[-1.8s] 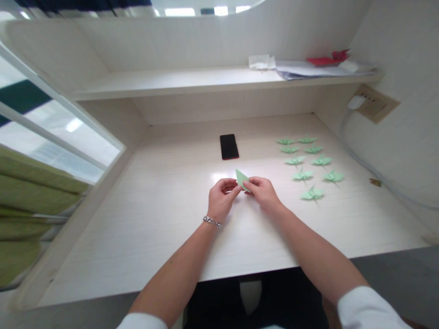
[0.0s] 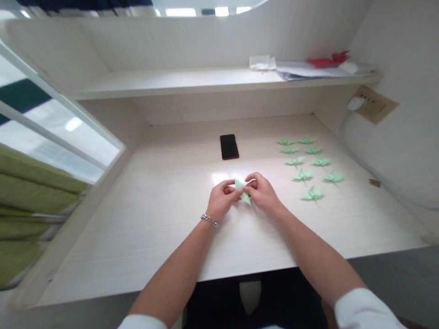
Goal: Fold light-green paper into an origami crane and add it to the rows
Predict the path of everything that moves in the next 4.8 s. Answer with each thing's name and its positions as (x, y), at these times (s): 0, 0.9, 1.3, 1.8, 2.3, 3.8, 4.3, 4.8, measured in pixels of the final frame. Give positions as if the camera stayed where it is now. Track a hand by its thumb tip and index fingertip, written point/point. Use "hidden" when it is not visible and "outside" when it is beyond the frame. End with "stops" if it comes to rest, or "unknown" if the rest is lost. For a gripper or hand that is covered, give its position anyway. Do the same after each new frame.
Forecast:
right hand: (243, 188)/(246, 182) (243, 190)/(241, 189) (242, 189)/(241, 190) (243, 187)/(242, 185) (244, 188)/(242, 182) (245, 189)/(242, 186) (242, 190)/(241, 184) (241, 190)/(241, 190)

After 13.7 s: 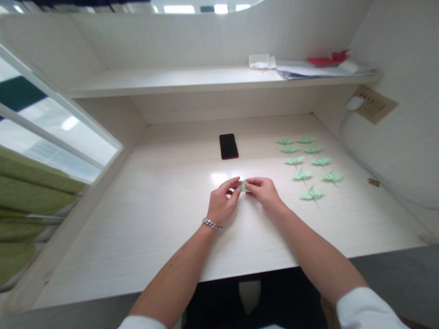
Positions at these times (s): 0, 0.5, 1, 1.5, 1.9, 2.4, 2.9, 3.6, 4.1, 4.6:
light-green origami paper: (244, 186) (242, 190) (243, 194) (242, 192) (241, 194) stops
left hand: (240, 190)/(240, 177) (241, 191)/(240, 188) (241, 193)/(240, 191) (240, 191)/(239, 186) (242, 191)/(237, 186) (241, 193)/(235, 187) (240, 192)/(235, 186) (241, 193)/(236, 188) (241, 194)/(235, 188) (242, 194)/(241, 187)
right hand: (243, 184)/(243, 183) (243, 191)/(241, 187) (244, 190)/(242, 189) (245, 190)/(242, 187) (244, 191)/(241, 188) (244, 189)/(245, 196) (245, 192)/(242, 193) (244, 192)/(243, 195) stops

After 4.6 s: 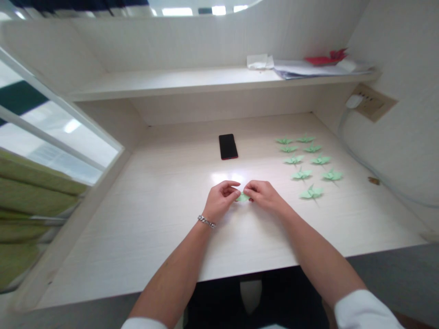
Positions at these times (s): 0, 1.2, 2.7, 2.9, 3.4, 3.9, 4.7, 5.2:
right hand: (246, 192)/(245, 195) (244, 186)/(242, 184) (244, 190)/(242, 187) (243, 192)/(240, 189) (242, 193)/(241, 190) (243, 193)/(241, 190) (242, 191)/(241, 189) (242, 189)/(246, 186)

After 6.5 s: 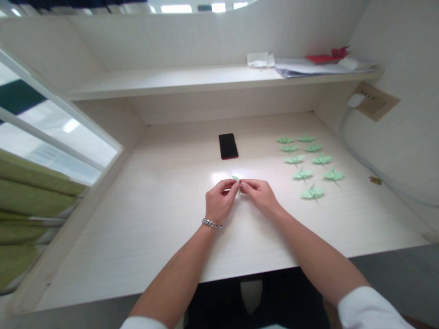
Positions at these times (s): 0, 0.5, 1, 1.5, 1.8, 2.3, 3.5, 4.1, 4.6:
light-green origami paper: (239, 182) (241, 186) (241, 190) (242, 194) (241, 192) (241, 192) (241, 190) (240, 194) (240, 193)
left hand: (239, 187)/(237, 182) (238, 188)/(236, 182) (241, 193)/(240, 191) (240, 194)/(239, 192) (240, 192)/(239, 189) (241, 191)/(239, 188) (242, 192)/(239, 188) (238, 191)/(237, 193) (236, 190)/(235, 192)
right hand: (241, 185)/(236, 183) (241, 186)/(240, 186) (242, 193)/(241, 189) (243, 191)/(240, 189) (242, 191)/(240, 188) (242, 190)/(241, 189) (245, 188)/(242, 189) (242, 190)/(241, 194) (246, 189)/(243, 193)

